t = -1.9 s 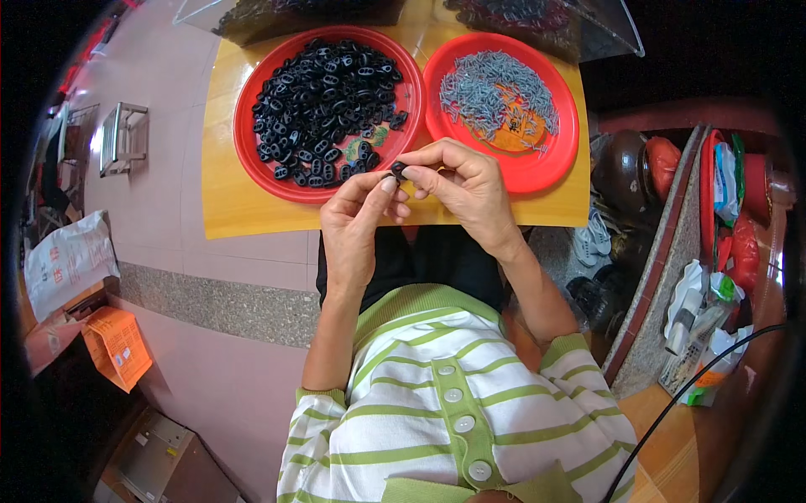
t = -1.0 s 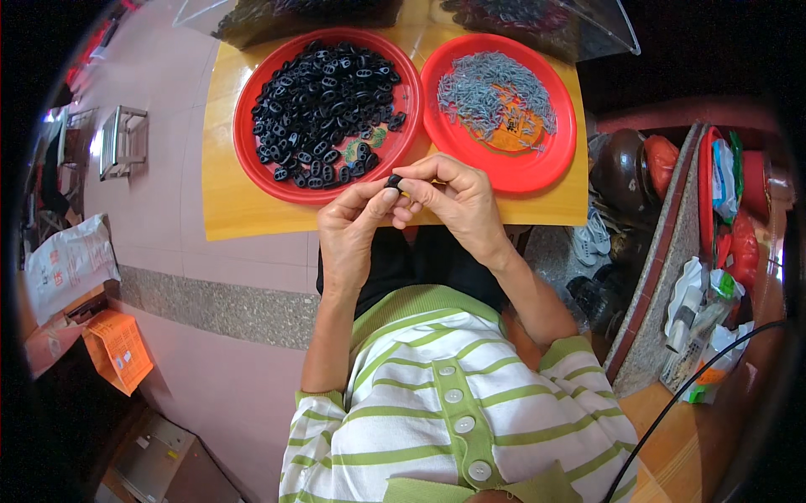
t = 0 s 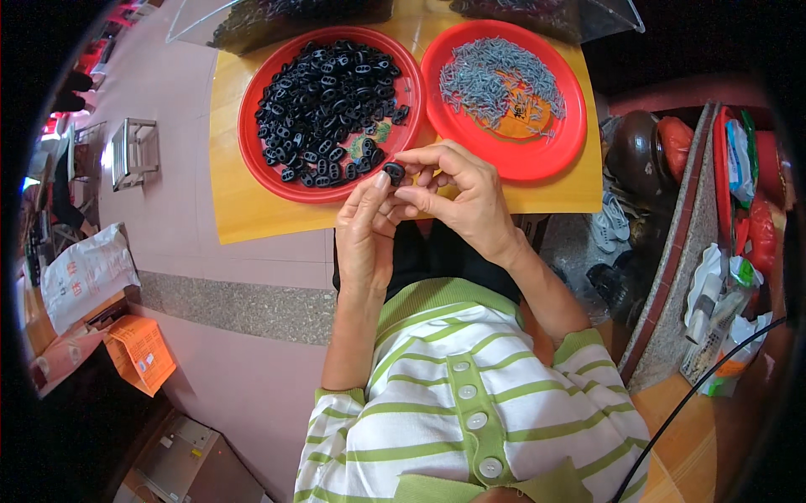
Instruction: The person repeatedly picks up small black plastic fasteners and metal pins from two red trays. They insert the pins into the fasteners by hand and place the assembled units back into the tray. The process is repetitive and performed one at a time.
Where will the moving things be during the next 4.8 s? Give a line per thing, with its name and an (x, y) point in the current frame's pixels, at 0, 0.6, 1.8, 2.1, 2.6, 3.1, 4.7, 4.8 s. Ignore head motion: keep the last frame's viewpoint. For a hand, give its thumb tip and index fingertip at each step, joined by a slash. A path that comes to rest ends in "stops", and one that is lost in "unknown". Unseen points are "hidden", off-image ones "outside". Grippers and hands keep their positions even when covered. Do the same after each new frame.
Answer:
black plastic fastener: (393, 172) (400, 175) (419, 172) (415, 175) (411, 182) (413, 173) stops
left hand: (379, 178)/(391, 170) (391, 187)/(398, 178) (404, 185)/(411, 177) (404, 185)/(411, 177) (405, 189)/(412, 182) (390, 183)/(397, 169) (417, 187)/(408, 167) (414, 188)/(405, 165)
right hand: (412, 180)/(408, 160) (416, 178)/(410, 168) (433, 174)/(427, 161) (430, 177)/(422, 166) (425, 187)/(421, 171) (423, 190)/(424, 161) (433, 185)/(425, 159) (430, 184)/(423, 157)

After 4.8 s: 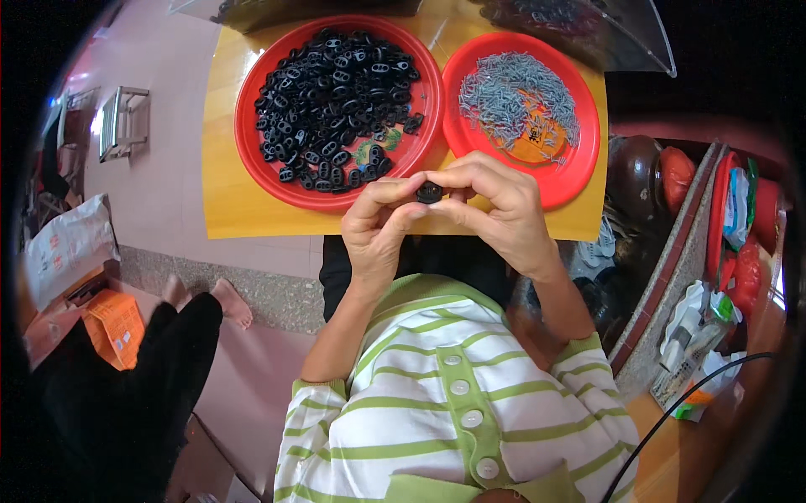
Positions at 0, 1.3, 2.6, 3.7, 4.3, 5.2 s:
black plastic fastener: hidden hidden (424, 209) (410, 201) (409, 198) (409, 191)
small metal pin: hidden hidden (466, 196) (424, 195) stops
left hand: (422, 208)/(416, 184) (372, 166)/(369, 145) (411, 212)/(421, 193) (397, 204)/(407, 186) (401, 205)/(407, 194) (402, 198)/(410, 186)
right hand: (440, 208)/(437, 180) (599, 38)/(602, 24) (486, 197)/(479, 186) (438, 198)/(433, 188) (430, 200)/(426, 190) (432, 196)/(431, 185)

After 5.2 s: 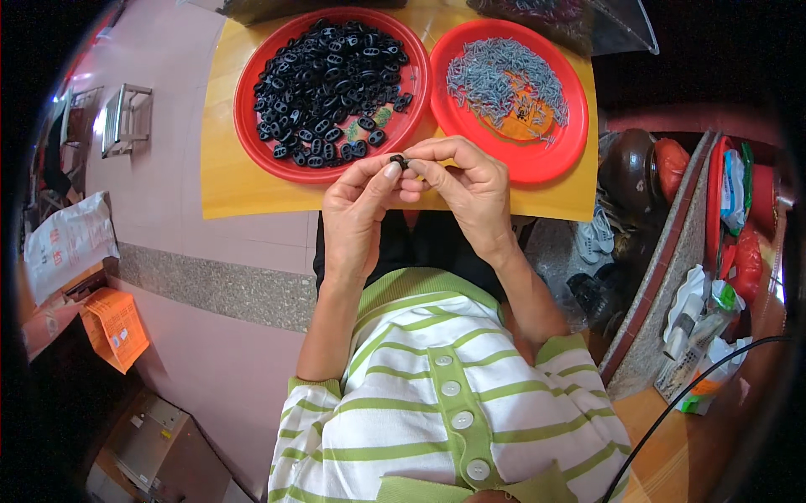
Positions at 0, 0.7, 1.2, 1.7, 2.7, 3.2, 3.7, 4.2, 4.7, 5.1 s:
black plastic fastener: (398, 162) (395, 153) (394, 156) (370, 165) (367, 160) (392, 155) (391, 153) (389, 154) (392, 157) (397, 157)
small metal pin: (407, 161) (408, 152) (394, 158) (381, 164) (379, 157) (404, 151) (402, 150) (401, 151) (403, 154) hidden
black plastic fastener: (368, 123) (368, 123) (368, 123) (363, 121) (403, 148) (419, 146) (416, 147) stops
left hand: (391, 168)/(399, 158) (388, 159)/(394, 153) (389, 162)/(395, 156) (364, 171)/(369, 162) (361, 168)/(364, 159) (386, 160)/(390, 155) (388, 159)/(389, 154) (387, 160)/(390, 156) (392, 163)/(392, 160) (396, 164)/(396, 158)
right hand: (420, 164)/(419, 154) (420, 152)/(417, 142) (406, 156)/(408, 162) (375, 128)/(384, 118) (412, 155)/(413, 139) (433, 149)/(425, 141) (429, 153)/(419, 136) (430, 155)/(418, 141) stops

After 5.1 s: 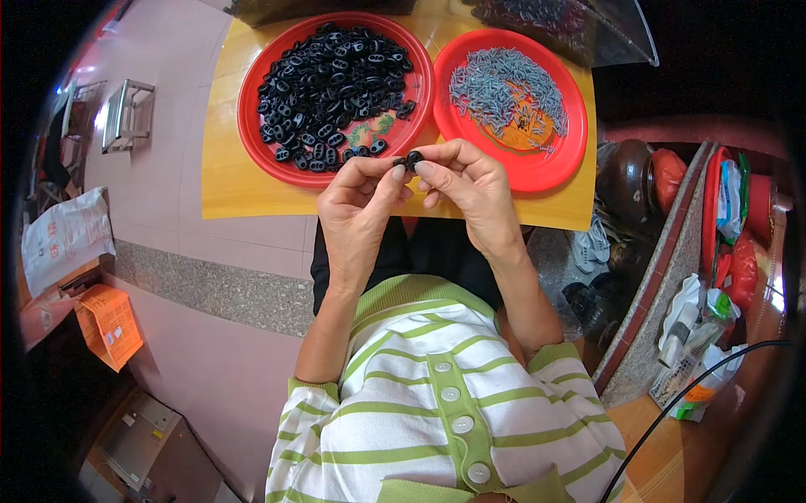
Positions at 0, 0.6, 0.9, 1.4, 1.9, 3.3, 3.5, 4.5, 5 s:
black plastic fastener: (399, 163) (407, 161) (407, 154) (412, 163) (439, 177) hidden hidden hidden hidden
black plastic fastener: (414, 160) (416, 158) (414, 153) (416, 154) (442, 174) hidden hidden hidden hidden
black plastic fastener: hidden hidden hidden hidden hidden hidden (407, 171) (409, 196) (407, 195)
left hand: (398, 171)/(398, 165) (405, 169)/(410, 165) (394, 158)/(403, 160) (392, 164)/(398, 142) (431, 185)/(436, 164) (406, 127)/(399, 119) (409, 175)/(408, 168) (397, 199)/(413, 195) (396, 198)/(411, 194)
right hand: (427, 166)/(419, 151) (426, 165)/(420, 154) (418, 170)/(418, 143) (420, 176)/(425, 153) (445, 188)/(445, 168) (475, 123)/(479, 117) (476, 118)/(480, 111) (430, 189)/(422, 183) (425, 191)/(415, 184)

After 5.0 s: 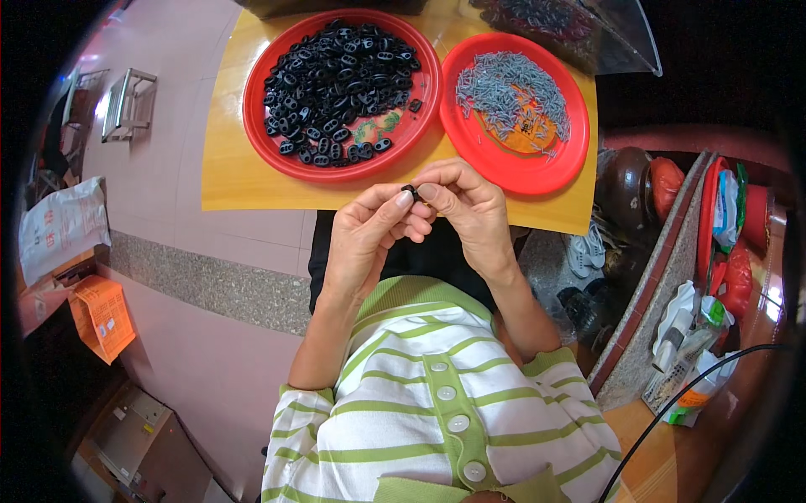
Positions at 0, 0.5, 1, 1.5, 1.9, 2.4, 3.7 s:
black plastic fastener: (411, 192) (413, 185) (402, 182) (396, 180) (371, 186) (371, 190) (386, 159)
small metal pin: (418, 190) (420, 182) (411, 181) (395, 182) (383, 183) (381, 188) (398, 155)
black plastic fastener: (382, 145) (382, 145) (382, 145) (382, 145) (355, 151) hidden (411, 149)
left hand: (399, 195)/(415, 192) (404, 189)/(417, 184) (397, 185)/(407, 179) (393, 183)/(405, 181) (366, 189)/(378, 184) (364, 195)/(376, 188) (384, 162)/(390, 160)
right hand: (429, 190)/(420, 182) (429, 183)/(426, 175) (424, 181)/(429, 175) (410, 179)/(414, 171) (369, 150)/(364, 140) (368, 146)/(364, 135) (426, 153)/(414, 137)

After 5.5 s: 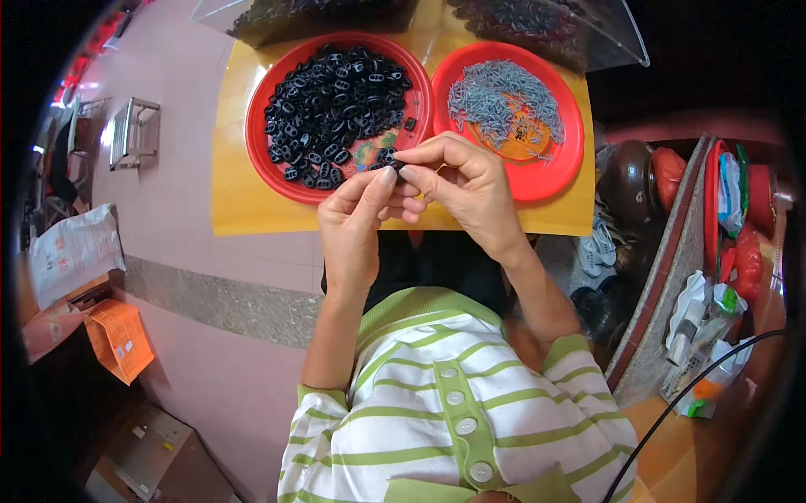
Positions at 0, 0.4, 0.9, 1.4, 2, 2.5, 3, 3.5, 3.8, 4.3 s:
black plastic fastener: (392, 170) (396, 178) (408, 185) (404, 190) (403, 195) (406, 199) (408, 200) hidden hidden hidden
black plastic fastener: (398, 167) (400, 170) (407, 173) (402, 180) (405, 186) (410, 192) (411, 196) hidden hidden hidden
left hand: (383, 174)/(401, 173) (380, 178)/(400, 176) (383, 183)/(392, 168) (386, 194)/(392, 195) (392, 195)/(386, 191) (397, 205)/(394, 187) (394, 203)/(395, 194) (378, 156)/(377, 140) (388, 155)/(388, 136) (378, 157)/(380, 146)
right hand: (410, 179)/(405, 157) (403, 196)/(407, 160) (410, 199)/(412, 168) (410, 203)/(403, 169) (408, 211)/(404, 172) (410, 215)/(411, 187) (411, 211)/(410, 190) (593, 21)/(596, 4) (596, 26)/(599, 12) (489, 153)/(491, 149)

